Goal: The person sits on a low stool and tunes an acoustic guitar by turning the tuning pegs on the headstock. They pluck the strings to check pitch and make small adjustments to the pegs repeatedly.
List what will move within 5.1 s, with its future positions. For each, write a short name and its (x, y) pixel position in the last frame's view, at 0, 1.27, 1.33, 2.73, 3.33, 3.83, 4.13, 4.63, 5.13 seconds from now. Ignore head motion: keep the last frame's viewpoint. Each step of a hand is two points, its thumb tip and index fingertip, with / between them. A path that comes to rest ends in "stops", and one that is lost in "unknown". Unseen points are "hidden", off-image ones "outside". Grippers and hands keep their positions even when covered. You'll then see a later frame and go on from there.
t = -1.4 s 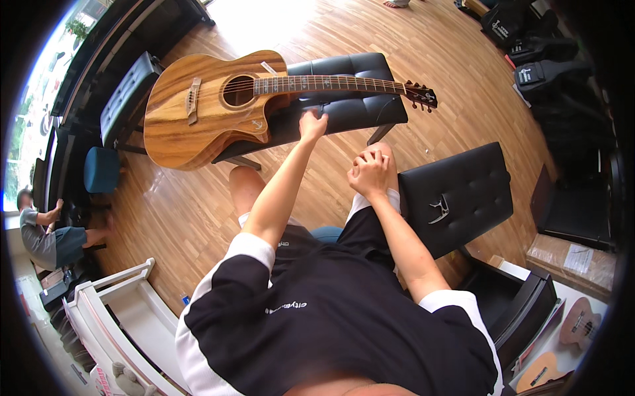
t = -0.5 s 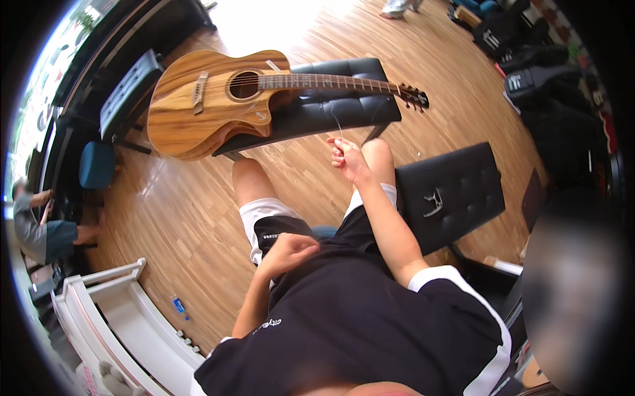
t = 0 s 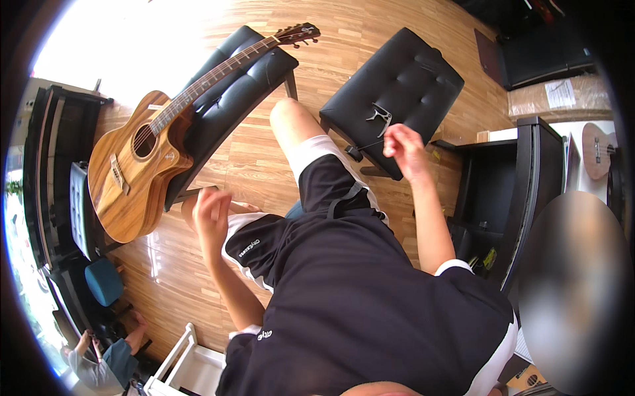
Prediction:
thin guitar string piece: (369, 146) (384, 98) (389, 99) (380, 86) (375, 79) stops
left hand: (231, 194)/(232, 192) (214, 109)/(215, 102) (217, 110)/(218, 106) (360, 139)/(358, 131) (363, 158)/(358, 156) (344, 149)/(345, 148) (342, 147)/(341, 145) (349, 147)/(350, 144) (328, 148)/(330, 145)
right hand: (395, 130)/(389, 136) (432, 145)/(432, 147) (434, 144)/(433, 147) (388, 123)/(386, 123) (403, 113)/(401, 112) (390, 134)/(388, 130) (348, 146)/(345, 146) (379, 128)/(383, 135) (375, 124)/(381, 137)

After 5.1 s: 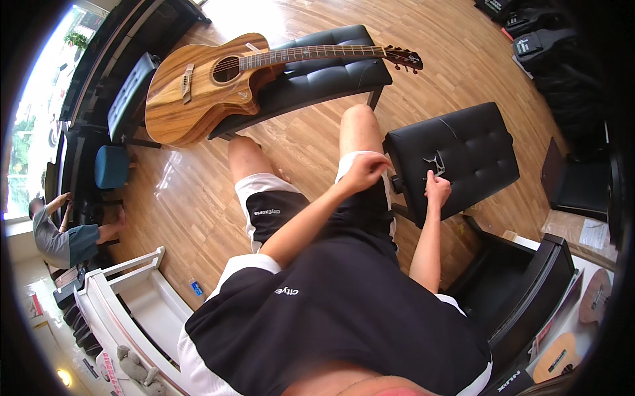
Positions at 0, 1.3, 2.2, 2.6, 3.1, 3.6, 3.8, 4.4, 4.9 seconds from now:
thin guitar string piece: hidden hidden hidden hidden (418, 64) (409, 67) (410, 70) (415, 77) (418, 60)
left hand: (383, 165)/(386, 164) (382, 69)/(384, 74) (384, 95)/(385, 97) (371, 60)/(373, 54) (358, 58)/(361, 46) stops
right hand: (429, 169)/(427, 183) (379, 129)/(379, 141) (421, 65)/(423, 65) (415, 60)/(417, 59) (417, 64)/(421, 64) (410, 68)/(412, 70) (410, 57)/(413, 58) (418, 81)/(421, 81) (418, 54)/(421, 53)

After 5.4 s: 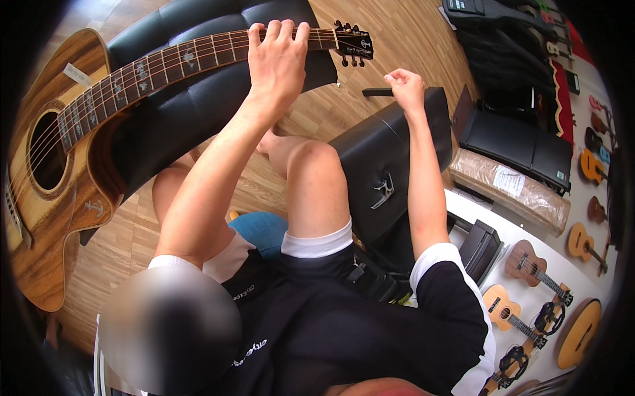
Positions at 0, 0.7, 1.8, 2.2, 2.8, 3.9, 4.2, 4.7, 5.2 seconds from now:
thin guitar string piece: (377, 68) (366, 78) (365, 54) (361, 53) hidden (354, 50) (358, 52) stops
left hand: (290, 51)/(301, 31) (311, 51)/(323, 33) (335, 86)/(321, 97) (332, 91)/(322, 102) (328, 85)/(315, 98) (318, 89)/(310, 97) (322, 90)/(314, 99) unknown
right hand: (386, 76)/(389, 76) (365, 89)/(364, 95) (370, 54)/(369, 52) (364, 54)/(362, 56) (358, 56)/(357, 59) (357, 54)/(357, 50) (360, 52)/(362, 48) (362, 51)/(366, 50) (365, 48)/(367, 57)

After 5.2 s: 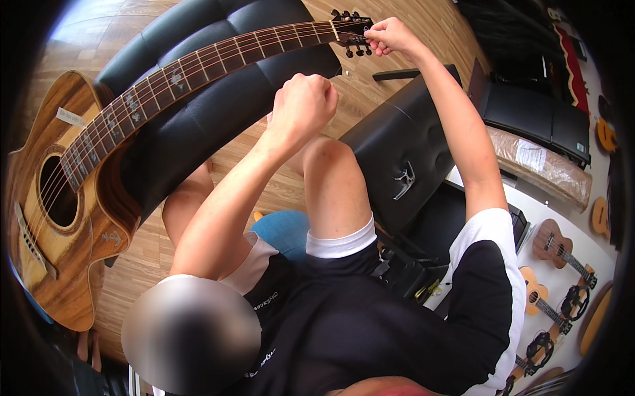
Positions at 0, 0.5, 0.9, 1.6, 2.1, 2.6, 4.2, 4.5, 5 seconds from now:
thin guitar string piece: (364, 37) (369, 39) (366, 41) hidden hidden hidden (464, 234) (449, 273) (410, 222)
left hand: (330, 88)/(321, 99) (330, 91)/(321, 102) (331, 93)/(322, 103) (328, 93)/(319, 102) (328, 101)/(319, 107) (331, 103)/(323, 108) (435, 213)/(445, 212) (434, 274)/(432, 269) (343, 265)/(339, 263)
right hand: (366, 34)/(370, 42) (372, 36)/(371, 41) (369, 40)/(368, 42) (360, 48)/(360, 55) (369, 56)/(372, 60) (370, 50)/(370, 62) (448, 194)/(433, 213) (473, 242)/(460, 252) (484, 240)/(481, 240)

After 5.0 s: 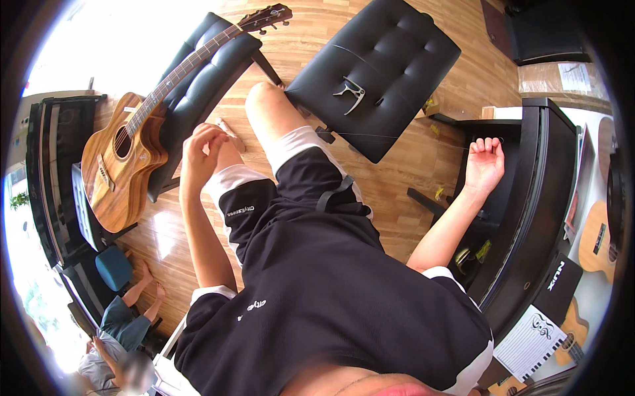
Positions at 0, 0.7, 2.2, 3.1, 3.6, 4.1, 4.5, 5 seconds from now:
thin guitar string piece: (375, 136) (339, 73) (352, 49) stops
left hand: (223, 137)/(224, 137) (319, 26)/(316, 28) (301, 84)/(303, 85) (132, 183)/(146, 173) (130, 177)/(143, 169) (132, 177)/(142, 169) (131, 182)/(141, 170) (134, 175)/(146, 168)
right hand: (499, 143)/(494, 144) (452, 144)/(450, 142) (397, 145)/(391, 145) (238, 133)/(242, 135) (242, 132)/(246, 134) (273, 113)/(276, 116) stops

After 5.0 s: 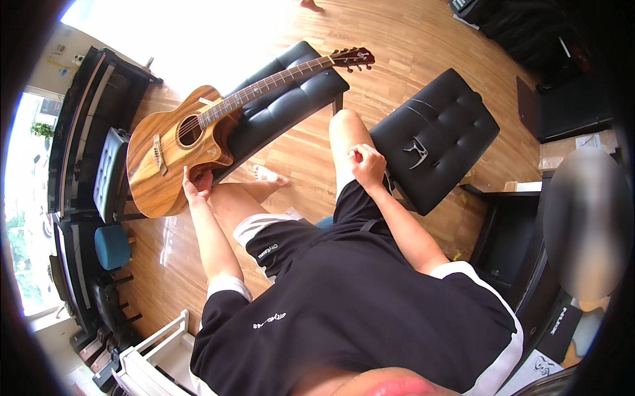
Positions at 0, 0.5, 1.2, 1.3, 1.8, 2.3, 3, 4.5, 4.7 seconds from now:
wooden acoustic guitar: (189, 131) (190, 130) (195, 120) (195, 120) (201, 115) (204, 113) stops
left hand: (184, 166)/(198, 165) (190, 165)/(187, 195) (275, 120)/(272, 109) (287, 120)/(285, 111) (265, 80)/(283, 74) (271, 75)/(283, 73) stops
right hand: (353, 153)/(354, 155) (366, 147)/(363, 146) (369, 81)/(374, 78) (368, 77)/(373, 75) (366, 76)/(371, 74) (371, 72)/(368, 78) (367, 75)/(371, 78) (373, 73)/(368, 77) (374, 72)/(367, 78)

